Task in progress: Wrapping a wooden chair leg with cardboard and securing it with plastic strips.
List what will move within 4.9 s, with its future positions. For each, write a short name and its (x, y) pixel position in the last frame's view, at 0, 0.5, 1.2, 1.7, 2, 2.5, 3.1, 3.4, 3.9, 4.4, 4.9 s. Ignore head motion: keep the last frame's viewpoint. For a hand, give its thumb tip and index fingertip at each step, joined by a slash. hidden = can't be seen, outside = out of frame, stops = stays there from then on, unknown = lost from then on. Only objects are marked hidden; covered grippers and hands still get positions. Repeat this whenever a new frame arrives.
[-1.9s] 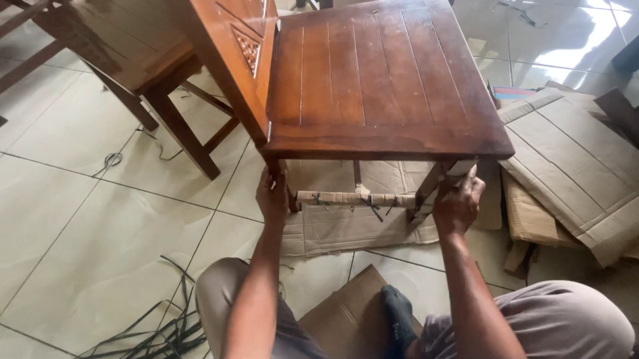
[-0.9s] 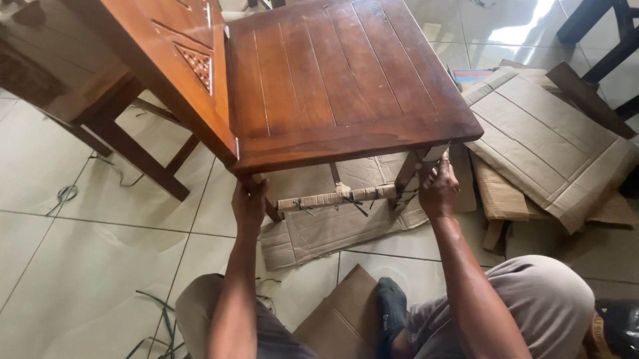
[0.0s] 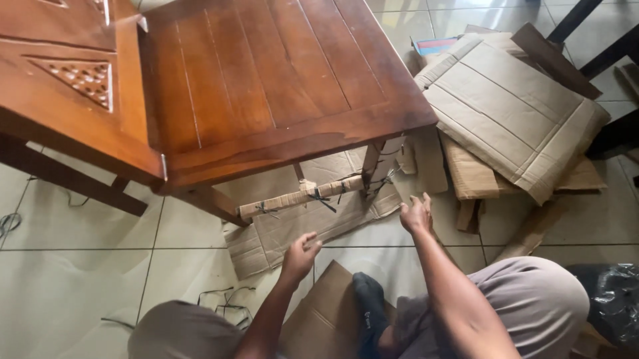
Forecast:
long cardboard strip: (429, 160) (429, 160) (429, 160) (402, 170) (369, 204) (300, 233) (280, 225) (241, 224) (210, 203) (209, 185) (203, 191)
left hand: (320, 244)/(314, 235) (318, 256)/(315, 244) (342, 253)/(340, 244) (338, 245)/(338, 234) (315, 230)/(313, 225) (299, 243)/(294, 225) (290, 253)/(272, 229) (261, 242)/(236, 222) (237, 215)/(213, 194) (234, 197)/(202, 176) (242, 201)/(200, 173)
right hand: (401, 205)/(410, 198) (404, 200)/(412, 190) (407, 207)/(419, 189) (369, 215)/(375, 214) (325, 237)/(336, 231) (280, 310)/(279, 302) (279, 265)/(283, 247) (266, 241)/(267, 221) (237, 217)/(247, 210) (236, 206)/(238, 192) (235, 203)/(234, 203)

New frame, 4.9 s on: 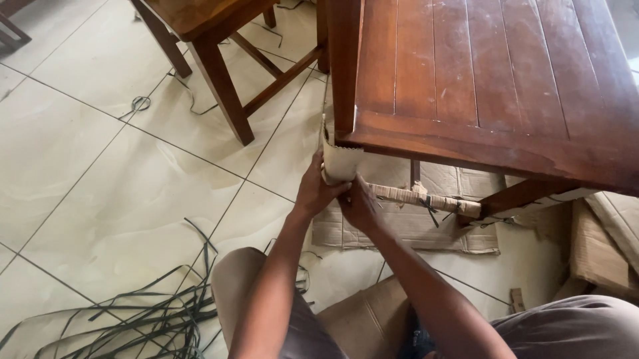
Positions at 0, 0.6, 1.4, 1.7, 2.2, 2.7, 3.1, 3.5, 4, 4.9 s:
long cardboard strip: (340, 163) (339, 165) (348, 165) (346, 165) (343, 162) (342, 151) (343, 148) (342, 145) (341, 162) (352, 175)
left hand: (356, 186)/(328, 143) (347, 183)/(325, 150) (350, 186)/(337, 155) (351, 184)/(340, 154) (355, 175)/(341, 155) (351, 163)/(340, 144) (348, 161)/(339, 143) (348, 161)/(339, 141) (350, 173)/(341, 154) (361, 187)/(349, 167)
right hand: (347, 185)/(345, 184) (340, 183)/(342, 177) (344, 186)/(347, 177) (344, 186)/(348, 177) (364, 166)/(364, 164) (375, 141)/(363, 149) (370, 153)/(361, 166) (322, 244)/(324, 217) (331, 237)/(334, 229) (373, 198)/(369, 190)

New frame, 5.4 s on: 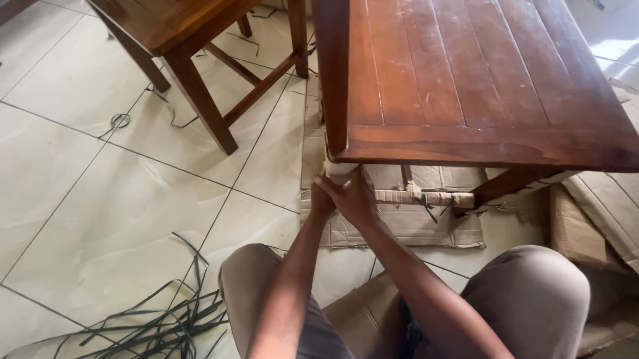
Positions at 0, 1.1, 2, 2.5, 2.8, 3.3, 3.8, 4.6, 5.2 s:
wooden chair with carved backrest: (454, 82) (454, 82) (454, 81) (455, 67) (453, 66) (457, 82) (449, 83) stops
long cardboard strip: (338, 172) (329, 174) (345, 168) (359, 164) (359, 164) (359, 186) (359, 188) (359, 187) (355, 193)
left hand: (344, 183)/(340, 169) (345, 181)/(332, 157) (360, 176)/(348, 152) (375, 172)/(363, 150) (375, 171)/(360, 150) (381, 190)/(358, 170) (382, 205)/(363, 173) (364, 203)/(345, 169) (351, 219)/(330, 177)
right hand: (316, 179)/(344, 163) (357, 190)/(356, 184) (499, 163)/(546, 155) (509, 135)/(557, 131) (519, 141)/(559, 132) (517, 163)/(549, 151) (377, 203)/(384, 183) (361, 211)/(366, 194) (362, 220)/(371, 207)

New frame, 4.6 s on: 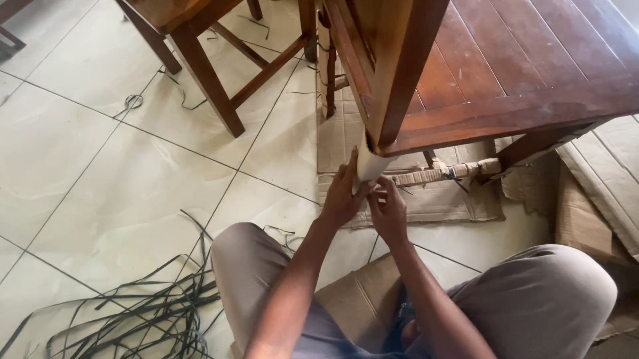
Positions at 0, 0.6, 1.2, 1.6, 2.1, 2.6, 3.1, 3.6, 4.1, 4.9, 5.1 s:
thin dark plastic strip: hidden hidden (289, 240) (270, 236) (265, 233) (271, 232) (296, 224) (297, 227) (330, 224) (407, 189) (410, 192)
left hand: (374, 184)/(356, 150) (361, 200)/(341, 158) (276, 233)/(276, 227) (268, 256)/(264, 248) (263, 232)/(265, 224) (270, 227)/(266, 224) (301, 227)/(298, 224) (291, 204)/(288, 202) (329, 206)/(327, 201) (379, 175)/(357, 138) (385, 172)/(367, 141)
right hand: (371, 192)/(376, 175) (371, 203)/(381, 191) (351, 256)/(353, 250) (349, 256)/(350, 250) (331, 255)/(330, 249) (297, 250)/(292, 239) (295, 243)/(293, 229) (301, 245)/(301, 255) (328, 239)/(334, 221) (421, 190)/(415, 189) (420, 190)/(419, 178)

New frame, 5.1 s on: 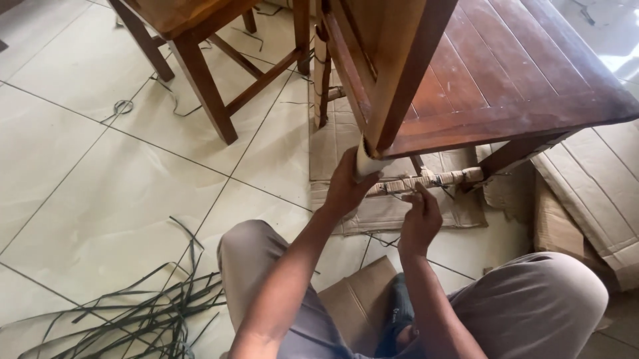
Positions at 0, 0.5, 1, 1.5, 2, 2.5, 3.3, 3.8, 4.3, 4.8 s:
thin dark plastic strip: (407, 197) (386, 176) (360, 159) (355, 159) (357, 164) (360, 171) (360, 186) (359, 191) (359, 182) (365, 187)
left hand: (385, 177)/(368, 147) (389, 162)/(368, 138) (373, 188)/(341, 133) (351, 142)/(359, 143) (356, 154)/(354, 156) (353, 164)/(352, 168) (359, 179)/(356, 182) (359, 186)/(356, 186) (359, 194)/(357, 189) (358, 196)/(361, 190)
right hand: (417, 195)/(416, 184) (361, 178)/(384, 152) (339, 168)/(358, 141) (351, 173)/(361, 154) (349, 172)/(361, 155) (361, 172)/(380, 163) (361, 193)/(357, 194) (349, 208)/(346, 210) (356, 178)/(360, 179) (372, 190)/(370, 190)

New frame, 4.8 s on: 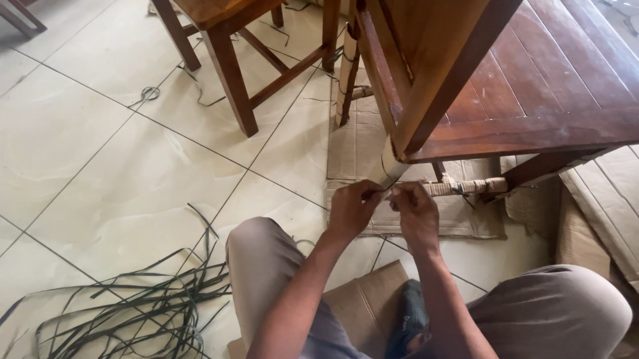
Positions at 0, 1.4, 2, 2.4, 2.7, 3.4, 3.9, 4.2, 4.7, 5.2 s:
left hand: (380, 195)/(383, 190) (384, 190)/(383, 194) (384, 192)/(382, 190) (368, 173)/(385, 185) (382, 184)/(385, 186) (381, 195)/(381, 185) (375, 182)/(374, 180) (368, 167)/(369, 169) (365, 167)/(368, 170) (371, 159)/(374, 160)
right hand: (395, 190)/(393, 190) (385, 205)/(386, 202) (391, 195)/(385, 189) (393, 192)/(391, 191) (394, 191)/(392, 192) (392, 191)/(388, 187) (394, 190)/(392, 186) (406, 184)/(401, 183) (400, 189)/(394, 182) (403, 194)/(391, 190)

